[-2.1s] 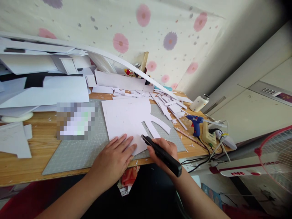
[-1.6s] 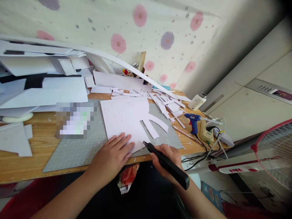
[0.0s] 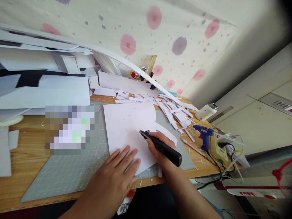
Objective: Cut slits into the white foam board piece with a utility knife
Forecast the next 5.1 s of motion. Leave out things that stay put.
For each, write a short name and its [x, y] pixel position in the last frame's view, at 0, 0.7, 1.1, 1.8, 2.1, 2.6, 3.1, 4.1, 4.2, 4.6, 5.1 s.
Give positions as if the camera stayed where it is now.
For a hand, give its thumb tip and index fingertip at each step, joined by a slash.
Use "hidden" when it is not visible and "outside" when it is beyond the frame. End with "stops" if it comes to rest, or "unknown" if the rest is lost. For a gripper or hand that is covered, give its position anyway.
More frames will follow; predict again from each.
black utility knife: [161, 147] [161, 151] [172, 171] [191, 211] [188, 181] [162, 150] [159, 151] [157, 161] [158, 164] [164, 182] outside
left hand: [136, 173]/[141, 162] [135, 171]/[140, 161] [136, 172]/[140, 160] [134, 171]/[136, 157] [134, 173]/[139, 160] [135, 176]/[140, 164] [134, 175]/[138, 165] [134, 175]/[138, 165] [134, 175]/[138, 165] [134, 176]/[137, 164] [135, 177]/[135, 166]
right hand: [149, 140]/[149, 136] [150, 144]/[149, 141] [158, 161]/[158, 157] [172, 190]/[172, 186] [168, 165]/[169, 160] [148, 142]/[149, 137] [145, 142]/[146, 138] [145, 152]/[145, 148] [145, 154]/[146, 150] [151, 168]/[150, 164] [162, 197]/[161, 192]

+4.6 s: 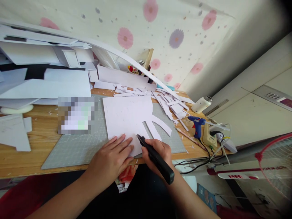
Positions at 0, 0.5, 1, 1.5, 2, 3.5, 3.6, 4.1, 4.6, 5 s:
black utility knife: [156, 158] [166, 186] [165, 191] [163, 191] [168, 187] [152, 136] [151, 135] [149, 136] [151, 143] [152, 149]
right hand: [145, 148]/[145, 145] [153, 169]/[152, 164] [153, 172]/[152, 167] [155, 175]/[154, 170] [157, 173]/[156, 167] [140, 128]/[141, 125] [140, 128]/[141, 125] [138, 129]/[139, 127] [140, 136]/[140, 133] [140, 141]/[141, 137]

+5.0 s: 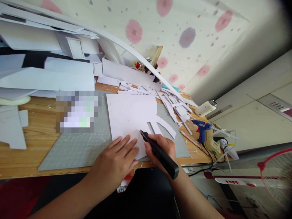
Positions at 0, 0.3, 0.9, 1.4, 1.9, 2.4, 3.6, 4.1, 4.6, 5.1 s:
black utility knife: [160, 153] [162, 163] [174, 196] [204, 169] [162, 109] [159, 111] stops
left hand: [137, 157]/[140, 150] [136, 156]/[139, 149] [136, 157]/[137, 148] [133, 159]/[138, 151] [142, 170]/[146, 141] [143, 175]/[147, 145] [143, 167]/[147, 146] [143, 166]/[147, 144] [145, 168]/[147, 146] [145, 169]/[147, 146]
right hand: [146, 144]/[148, 140] [149, 151]/[151, 146] [160, 175]/[159, 169] [189, 163]/[190, 144] [151, 108]/[154, 114] [147, 111]/[149, 116] [146, 111]/[149, 117] [148, 112]/[151, 117] [149, 111]/[152, 117] [146, 111]/[150, 117]

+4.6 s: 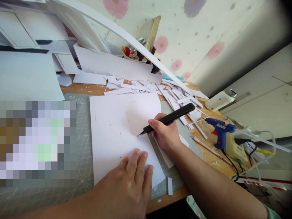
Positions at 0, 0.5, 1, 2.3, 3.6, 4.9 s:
black utility knife: [167, 119] [165, 120] [163, 122] [168, 125] [177, 154] [181, 172]
left hand: [151, 210]/[150, 168] [151, 212]/[151, 168] [151, 210]/[151, 169] [149, 216]/[150, 168] [143, 199]/[151, 177] [147, 198]/[148, 180]
right hand: [149, 120]/[155, 127] [145, 121]/[151, 128] [140, 125]/[148, 131] [142, 132]/[149, 131] [152, 143]/[157, 142] [158, 156]/[160, 158]

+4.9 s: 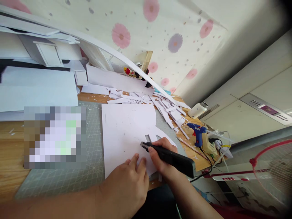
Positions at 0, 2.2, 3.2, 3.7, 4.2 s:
white foam board with slits: [130, 135] [126, 132] [137, 67] [128, 80] [126, 77]
black utility knife: [168, 158] [157, 153] [154, 150] stops
narrow white foam strip: hidden hidden [139, 97] [132, 105] [131, 104]
small white foam offcut: hidden hidden [152, 110] [143, 113] [142, 113]
left hand: [144, 181]/[144, 169] [117, 155]/[112, 146] [121, 96]/[114, 84] [112, 100]/[108, 94] [112, 101]/[108, 94]
right hand: [152, 147]/[154, 148] [160, 157]/[153, 150] [155, 116]/[146, 109] [143, 115]/[135, 112] [143, 114]/[139, 122]

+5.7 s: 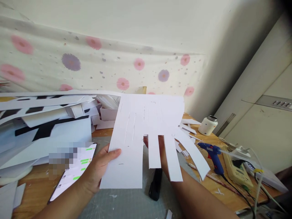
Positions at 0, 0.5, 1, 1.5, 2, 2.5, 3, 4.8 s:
white foam board with slits: [144, 129] [135, 122] [123, 119] [124, 118] [100, 106] [106, 112] [108, 113] hidden
black utility knife: [156, 182] [156, 182] [156, 182] [156, 182] [156, 182] [156, 182] [150, 171] [145, 144]
left hand: [123, 149]/[124, 145] [119, 145]/[121, 139] [114, 142]/[115, 133] [115, 142]/[115, 133] [101, 132]/[99, 123] [103, 133]/[103, 126] [103, 133]/[103, 128] unknown
right hand: [143, 140]/[147, 146] [132, 153]/[138, 160] [140, 146]/[139, 143] [140, 145]/[140, 145] [150, 162]/[151, 159] [150, 165]/[151, 160] [144, 169]/[146, 158] [143, 147]/[141, 144]

